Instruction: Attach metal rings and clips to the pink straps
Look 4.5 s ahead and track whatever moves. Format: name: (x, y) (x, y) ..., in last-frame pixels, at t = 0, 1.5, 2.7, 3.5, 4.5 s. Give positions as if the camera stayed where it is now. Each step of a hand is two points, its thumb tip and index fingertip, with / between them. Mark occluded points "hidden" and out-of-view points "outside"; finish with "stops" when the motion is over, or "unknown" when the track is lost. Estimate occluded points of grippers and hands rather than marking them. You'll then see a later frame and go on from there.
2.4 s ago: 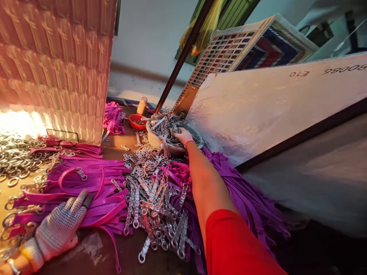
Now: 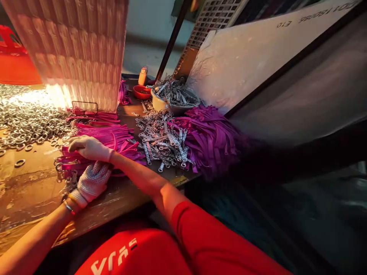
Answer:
left hand: (101, 180)/(111, 168) (103, 186)/(96, 172) (123, 190)/(121, 185) (120, 173)/(126, 166) unknown
right hand: (79, 149)/(70, 153) (119, 181)/(114, 178) (122, 200)/(128, 209) (139, 177)/(133, 174) (125, 177)/(122, 175)

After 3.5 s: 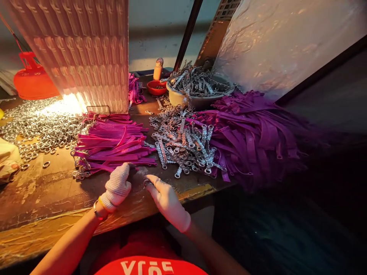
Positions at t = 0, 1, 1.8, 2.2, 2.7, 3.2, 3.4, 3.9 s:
pink strap with ring: hidden hidden (110, 176) (110, 179) (108, 181) (107, 184) (107, 184) (113, 194)
silver metal clip: hidden hidden (175, 185) (170, 186) (169, 182) (167, 178) (165, 176) (149, 190)
right hand: (147, 183)/(140, 179) (131, 182)/(129, 179) (143, 189)/(143, 188) (139, 186)/(139, 185) (139, 191)/(135, 181) (140, 196)/(146, 191) (138, 197)/(144, 191) (144, 197)/(150, 187)

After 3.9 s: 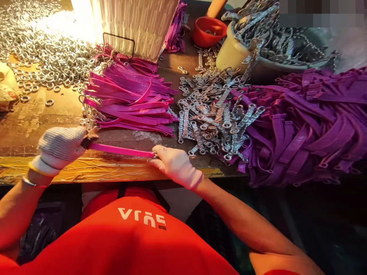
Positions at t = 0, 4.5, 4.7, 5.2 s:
pink strap with ring: (119, 150) (112, 147) stops
silver metal clip: (156, 155) (167, 150) stops
left hand: (93, 140)/(83, 140) (122, 115)/(119, 123) (126, 117)/(125, 124) (123, 124)/(123, 129)
right hand: (150, 160)/(157, 153) (211, 72)/(203, 70) (166, 102)/(160, 101) (155, 110)/(150, 110)

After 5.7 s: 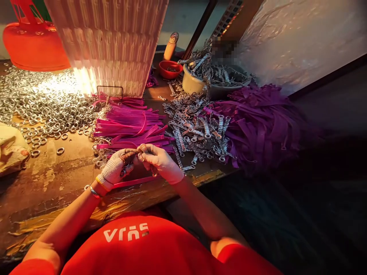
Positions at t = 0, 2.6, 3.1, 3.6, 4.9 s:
right hand: (140, 154)/(139, 151) (152, 153)/(150, 150) (149, 165)/(150, 160) (162, 165)/(170, 163) (148, 161)/(145, 154)

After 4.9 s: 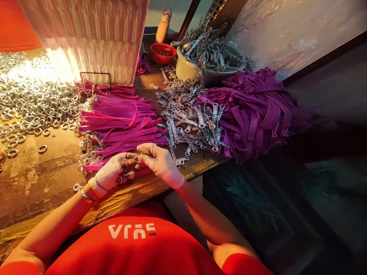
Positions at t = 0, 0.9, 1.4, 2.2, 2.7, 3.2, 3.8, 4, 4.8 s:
pink strap with ring: hidden hidden hidden (99, 166) (99, 166) (124, 168) hidden hidden hidden
left hand: (140, 163)/(141, 162) (140, 154)/(139, 159) (149, 133)/(154, 129) (144, 158)/(142, 160) (144, 164)/(142, 168) (96, 169)/(100, 164) (151, 174)/(152, 161) (145, 168)/(144, 164) (128, 171)/(126, 174)
right hand: (139, 157)/(136, 149) (150, 156)/(147, 157) (162, 139)/(159, 134) (150, 148)/(146, 148) (146, 164)/(147, 160) (157, 165)/(165, 163) (147, 160)/(140, 157) (139, 161)/(134, 157) (125, 171)/(122, 167)

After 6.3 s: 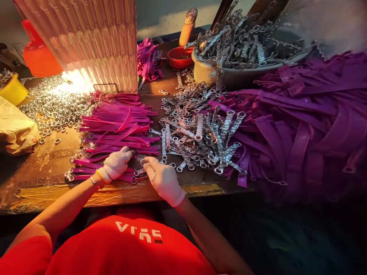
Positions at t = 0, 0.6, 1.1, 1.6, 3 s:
pink strap with ring: hidden (96, 166) (96, 167) (110, 168) hidden
left hand: (127, 160)/(135, 155) (132, 171)/(132, 173) (133, 173)/(132, 178) (85, 169)/(88, 164) unknown
right hand: (145, 164)/(143, 161) (134, 163)/(133, 162) (137, 174)/(138, 172) (141, 165)/(149, 161) (116, 166)/(111, 163)

